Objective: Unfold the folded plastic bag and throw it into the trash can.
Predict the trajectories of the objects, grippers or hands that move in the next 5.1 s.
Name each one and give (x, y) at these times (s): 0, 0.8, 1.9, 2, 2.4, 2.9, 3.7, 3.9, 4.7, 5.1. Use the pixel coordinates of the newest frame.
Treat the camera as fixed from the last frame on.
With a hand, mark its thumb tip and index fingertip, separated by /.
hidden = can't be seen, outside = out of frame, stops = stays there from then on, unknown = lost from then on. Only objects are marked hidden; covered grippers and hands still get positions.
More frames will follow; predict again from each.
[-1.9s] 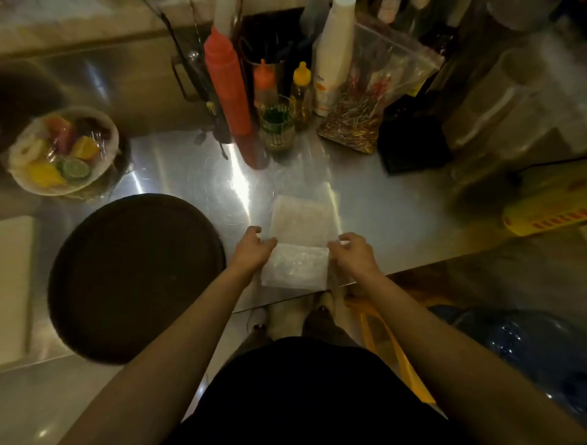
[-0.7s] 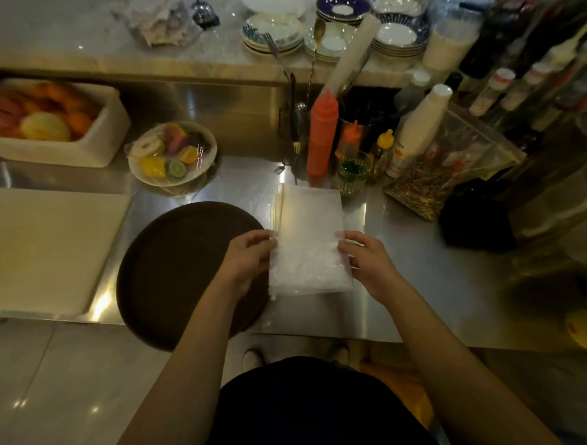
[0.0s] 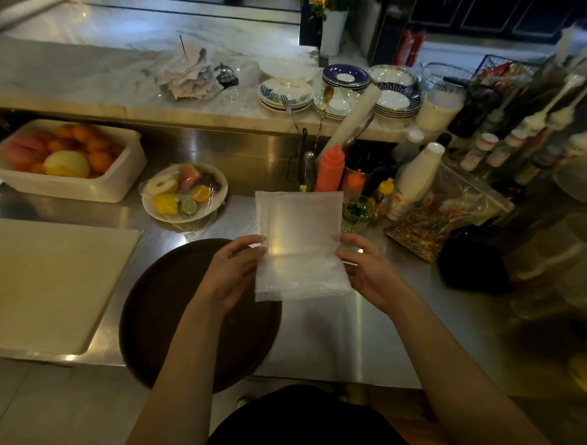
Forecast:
translucent plastic bag: (301, 246) (299, 264) (296, 260) (294, 259) (296, 258) (275, 244) (187, 267) (158, 282) outside outside
left hand: (264, 250)/(266, 239) (254, 247)/(260, 244) (281, 252)/(274, 240) (280, 251)/(272, 239) (270, 250)/(269, 237) (248, 257)/(244, 239) (120, 302)/(114, 286) (83, 329)/(70, 314) outside unknown
right hand: (335, 251)/(330, 239) (341, 240)/(336, 236) (325, 236)/(328, 213) (316, 236)/(319, 219) (316, 236)/(318, 228) (295, 249)/(300, 230) (192, 273)/(179, 264) (169, 284)/(155, 280) outside unknown

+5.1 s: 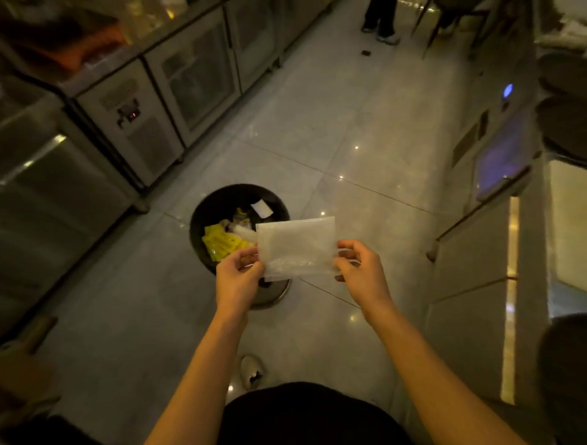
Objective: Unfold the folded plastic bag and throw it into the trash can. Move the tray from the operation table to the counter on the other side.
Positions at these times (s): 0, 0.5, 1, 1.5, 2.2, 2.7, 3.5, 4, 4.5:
translucent plastic bag: (296, 248) (232, 253) (241, 235) (240, 224) (235, 235) (235, 235) (235, 235) hidden hidden
left hand: (265, 262)/(261, 249) (185, 263)/(182, 252) (210, 232)/(207, 228) (213, 214)/(206, 210) (196, 196)/(196, 197) (204, 187)/(208, 183) (382, 268)/(392, 256) outside/(584, 431) outside
right hand: (336, 255)/(334, 243) (244, 248)/(244, 238) (257, 218)/(256, 211) (254, 204)/(254, 198) (237, 195)/(245, 191) (233, 184)/(244, 176) (430, 312)/(463, 302) outside outside

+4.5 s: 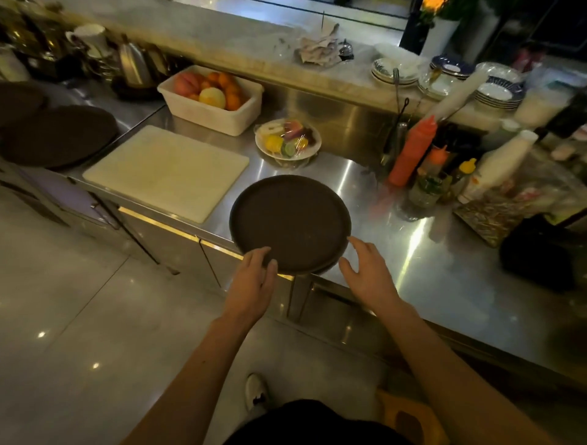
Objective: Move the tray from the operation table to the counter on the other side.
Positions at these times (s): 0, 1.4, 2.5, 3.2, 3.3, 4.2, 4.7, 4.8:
round dark brown tray: (290, 224) (294, 219) (179, 189) outside outside outside outside outside
left hand: (271, 259)/(267, 246) (244, 215)/(228, 218) (108, 209)/(85, 212) outside outside outside outside outside
right hand: (338, 254)/(346, 234) (339, 222)/(348, 223) (246, 170)/(252, 167) (85, 197)/(93, 191) (77, 197)/(87, 191) (67, 139)/(73, 137) (45, 135)/(53, 136) (44, 136)/(53, 136)

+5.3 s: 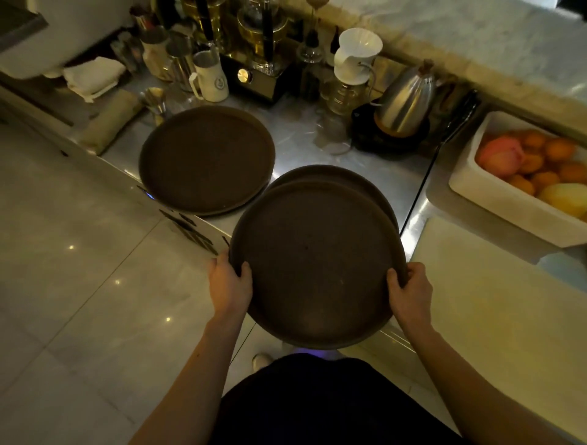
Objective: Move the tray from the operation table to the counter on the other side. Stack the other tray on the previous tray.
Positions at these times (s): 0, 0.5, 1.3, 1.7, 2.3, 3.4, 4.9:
round dark brown tray: (317, 263) (327, 240) (326, 235) (325, 236) (326, 234) (344, 228) (344, 228)
left hand: (244, 260)/(230, 247) (254, 241)/(249, 230) (259, 235)/(254, 224) (259, 237)/(253, 224) (261, 239)/(254, 227) (68, 260)/(68, 249) (151, 145)/(143, 146)
right hand: (394, 268)/(401, 269) (398, 240)/(401, 243) (394, 239)/(400, 241) (393, 239)/(399, 241) (388, 245)/(395, 235) (203, 224)/(213, 204) (257, 160)/(270, 155)

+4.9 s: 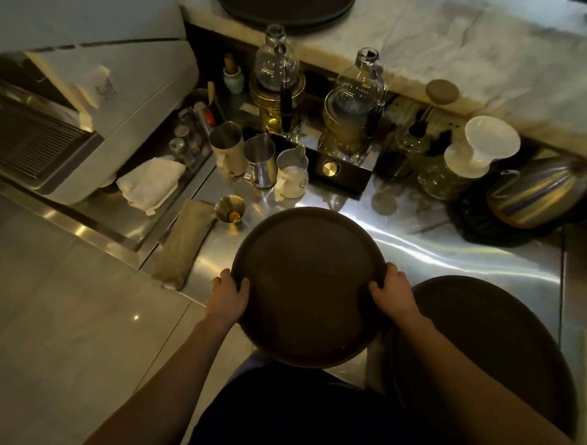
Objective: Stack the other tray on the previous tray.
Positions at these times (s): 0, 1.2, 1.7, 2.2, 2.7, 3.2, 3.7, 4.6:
round dark brown tray: (309, 286) (334, 325) (334, 396) (398, 438) (506, 425) (495, 402) (475, 385) (473, 376)
left hand: (246, 278)/(231, 274) (253, 297)/(239, 285) (242, 346)/(230, 331) (312, 368)/(300, 350) (419, 361)/(402, 341) (407, 349)/(400, 337) (398, 338)/(391, 329) (402, 339)/(390, 328)
right hand: (371, 281)/(381, 269) (419, 318)/(433, 303) (441, 407)/(460, 389) outside outside outside (582, 427)/(574, 412) (570, 411)/(570, 409)

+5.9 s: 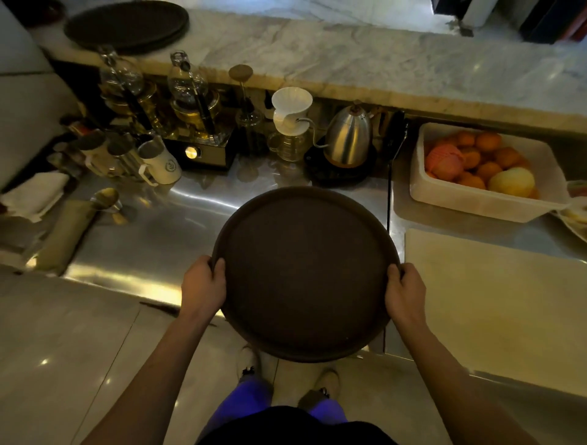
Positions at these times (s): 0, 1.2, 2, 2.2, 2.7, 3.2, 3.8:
round dark brown tray: (305, 273) (48, 102) outside outside (117, 6) (124, 23) (125, 25)
left hand: (220, 258)/(218, 267) outside outside outside outside/(56, 6) (67, 16)/(66, 20) (61, 15)/(64, 15)
right hand: (394, 264)/(388, 273) (170, 50)/(168, 60) outside outside outside/(178, 1) (178, 9)/(185, 18) (179, 13)/(188, 19)

